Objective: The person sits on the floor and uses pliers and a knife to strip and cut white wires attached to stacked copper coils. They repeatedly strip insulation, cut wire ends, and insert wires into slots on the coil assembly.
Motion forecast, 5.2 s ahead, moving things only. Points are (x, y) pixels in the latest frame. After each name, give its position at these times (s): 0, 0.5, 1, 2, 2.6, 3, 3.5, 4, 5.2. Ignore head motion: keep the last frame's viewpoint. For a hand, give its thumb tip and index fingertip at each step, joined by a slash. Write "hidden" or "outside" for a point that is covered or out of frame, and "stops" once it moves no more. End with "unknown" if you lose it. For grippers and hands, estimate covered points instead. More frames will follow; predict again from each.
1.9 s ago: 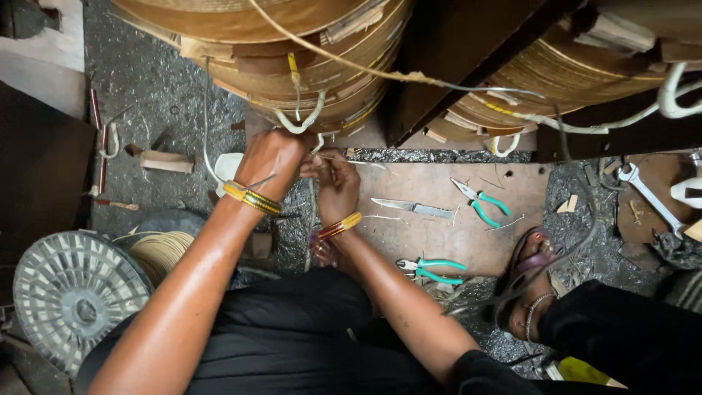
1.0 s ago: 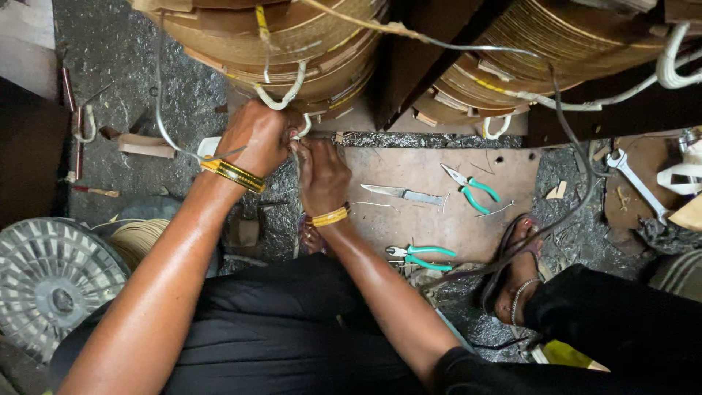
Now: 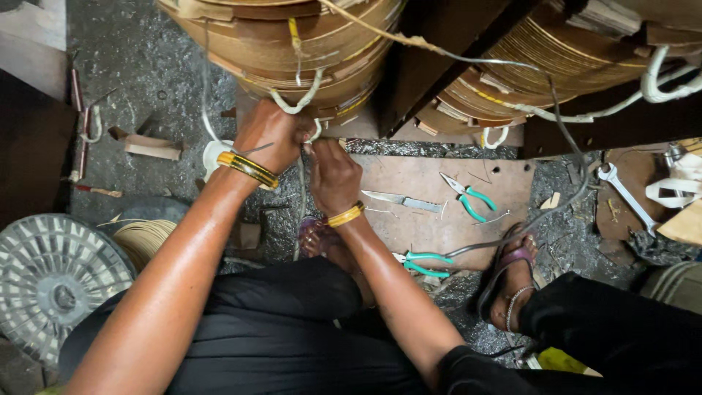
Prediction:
teal-handled cutting pliers: (421, 263) (421, 263) (421, 263) (421, 263) (421, 263) (421, 263) (414, 255) (359, 238) (319, 245)
left hand: (300, 136)/(311, 128) (299, 136)/(309, 132) (302, 130)/(311, 118) (298, 134)/(303, 130) (293, 132)/(305, 127) (300, 131)/(306, 123) (293, 131)/(296, 130) (308, 133)/(301, 133) (306, 133)/(300, 141)
right hand: (310, 151)/(311, 148) (316, 164)/(327, 160) (320, 143)/(310, 161) (316, 158)/(316, 164) (322, 147)/(306, 174) (306, 143)/(312, 141) (410, 250)/(409, 236) (346, 242)/(340, 231) (309, 242)/(311, 246)

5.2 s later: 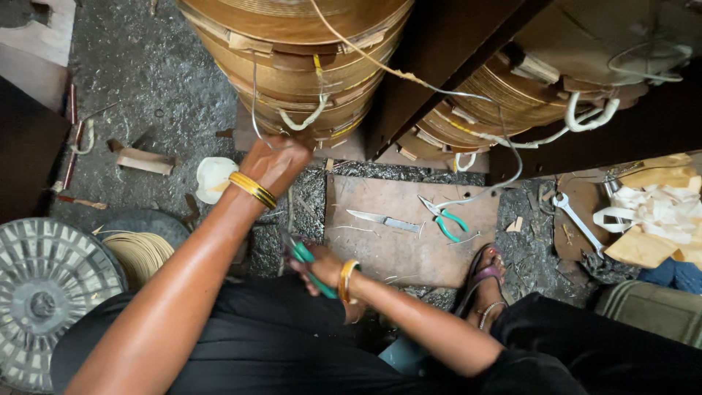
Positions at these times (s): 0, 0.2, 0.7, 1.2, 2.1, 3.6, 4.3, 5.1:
teal-handled cutting pliers: (306, 261) (348, 247) (376, 241) (373, 246) stops
teal-handled needle-nose pliers: (443, 217) (443, 217) (443, 217) (424, 216) (317, 172) (316, 182) (393, 221) (421, 225)
thin silver coil lead wire: (253, 104) (253, 104) (253, 104) (253, 104) (253, 104) (253, 104) (253, 104) (275, 129)
left hand: (300, 156)/(293, 163) (297, 154)/(305, 142) (290, 155)/(296, 146) (286, 157)/(294, 153) (304, 153)/(309, 154) (305, 160)/(307, 146) (309, 148)/(319, 135) (241, 95)/(274, 113)
right hand: (294, 261)/(297, 265) (344, 256)/(347, 251) (375, 251)/(385, 236) (420, 223)/(432, 210) (323, 179)/(337, 155) (303, 189)/(303, 182) (391, 225)/(398, 220) (427, 231)/(430, 226)

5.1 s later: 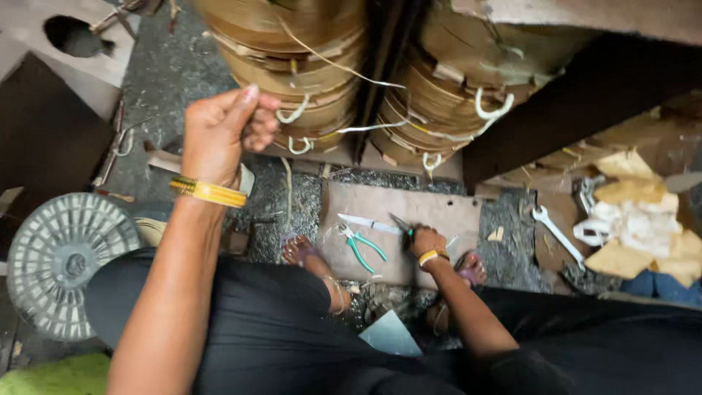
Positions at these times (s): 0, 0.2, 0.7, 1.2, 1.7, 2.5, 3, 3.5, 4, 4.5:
teal-handled needle-nose pliers: (406, 228) (407, 226) (399, 225) (408, 224) (412, 213) stops
long white insulation sleeve: hidden hidden hidden hidden hidden hidden outside (349, 111) (302, 269) (333, 222)
thin silver coil lead wire: (269, 112) (271, 117) (253, 102) (248, 93) (237, 134) (243, 120) stops
left hand: (245, 88)/(269, 104) (268, 137)/(279, 153) (248, 128)/(262, 134) (247, 116)/(260, 120) (217, 143)/(245, 172) outside outside (176, 241)/(210, 213) (298, 273)/(294, 239) (338, 185)/(352, 169)
right hand: (413, 235)/(417, 232) (412, 232)/(418, 228) (402, 230)/(407, 222) (415, 230)/(420, 217) (394, 238)/(387, 223) (377, 199)/(372, 183) unknown

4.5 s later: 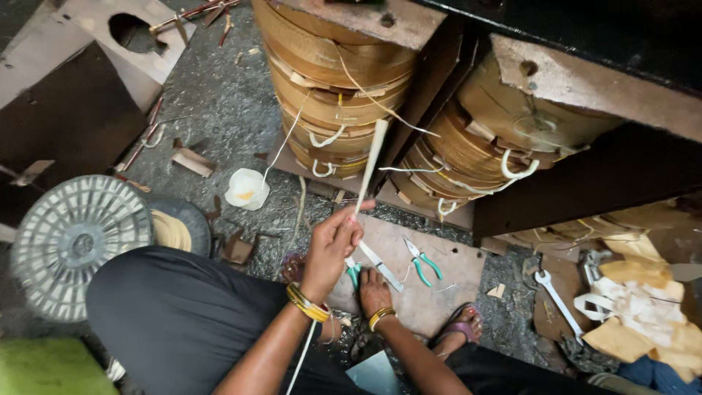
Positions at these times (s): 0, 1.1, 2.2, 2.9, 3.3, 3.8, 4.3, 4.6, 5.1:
teal-handled cutting pliers: (354, 274) (405, 258) (411, 275) (387, 307) (389, 306) (385, 280) (360, 291) stops
long white insulation sleeve: (342, 255) (360, 274) (366, 295) (358, 296) (355, 298) (320, 291) (285, 284) stops
short white sleeve piece: hidden hidden hidden hidden hidden (380, 203) (368, 200) (312, 219) (305, 232)
short white sleeve piece: hidden hidden hidden hidden hidden (357, 264) (292, 219) (247, 188) (267, 179)
left hand: (354, 218)/(370, 206) (378, 253)/(378, 239) (393, 280)/(414, 250) (390, 251)/(400, 220) (389, 251)/(400, 220) (375, 239)/(389, 221) (315, 225)/(332, 215) (279, 152)/(293, 154) (307, 177)/(314, 163)
right hand: (361, 280)/(364, 261) (392, 269)/(397, 265) (400, 289)/(404, 279) (375, 318)/(370, 291) (376, 318)/(380, 298) (387, 268)/(390, 242) (360, 204)/(352, 197) (309, 210)/(306, 190) (300, 223)/(297, 201)

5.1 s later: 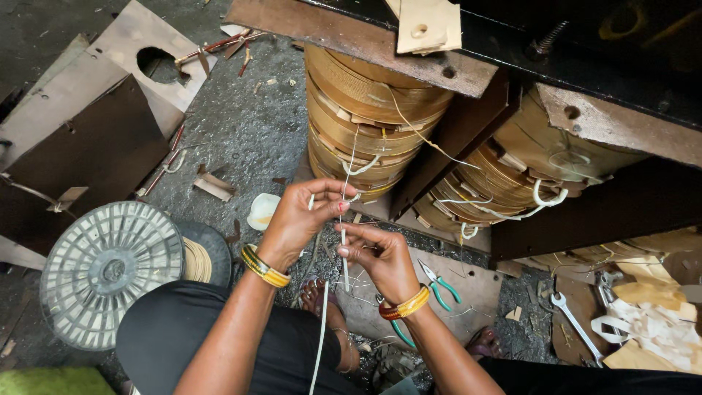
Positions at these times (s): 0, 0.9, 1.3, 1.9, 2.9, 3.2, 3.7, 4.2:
short white sleeve piece: (344, 259) (337, 221) (344, 202) (347, 157) (348, 145) (352, 132) stops
short white sleeve piece: (309, 208) (299, 207) (316, 183) (315, 177) (303, 196) (308, 197) (349, 203) (389, 208)
thin silver coil lead wire: (349, 173) (349, 158) (352, 151) (344, 180) (342, 168) (342, 163) (336, 174) (335, 177)
left hand: (348, 206)/(353, 193) (339, 189)/(347, 186) (356, 165)/(354, 159) (351, 146)/(350, 148) (342, 159)/(349, 176) (339, 130)/(352, 150) (315, 179)/(339, 161) (370, 145)/(383, 150)
right hand: (340, 251)/(336, 229) (342, 201)/(351, 191) (344, 198)/(342, 194) (347, 190)/(335, 190) (328, 199)/(317, 206) (327, 198)/(312, 201) (330, 215)/(330, 208) (390, 183)/(393, 172)

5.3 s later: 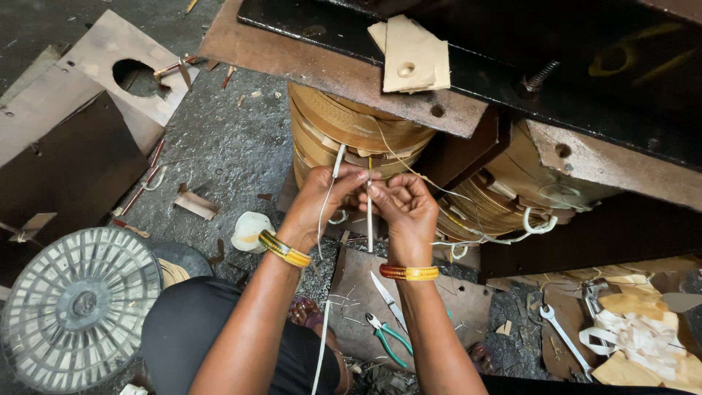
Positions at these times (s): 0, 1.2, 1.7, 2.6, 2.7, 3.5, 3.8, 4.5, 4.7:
short white sleeve piece: (370, 217) (369, 197) (363, 189) (363, 177) (364, 174) (362, 171) (363, 170) (356, 165) (355, 164)
left hand: (367, 177)/(377, 179) (369, 176)/(374, 186) (369, 165)/(375, 185) (353, 176)/(373, 191) (357, 180)/(372, 191) (358, 170)/(363, 177) (357, 169)/(361, 178) (355, 170)/(345, 174) (355, 163)/(346, 166)
right hand: (376, 188)/(387, 185) (370, 204)/(358, 206) (370, 203)/(354, 211) (368, 198)/(355, 201) (367, 197)/(354, 203) (364, 189)/(350, 194) (364, 185)/(352, 188) (352, 186)/(346, 183) (350, 185)/(343, 184)

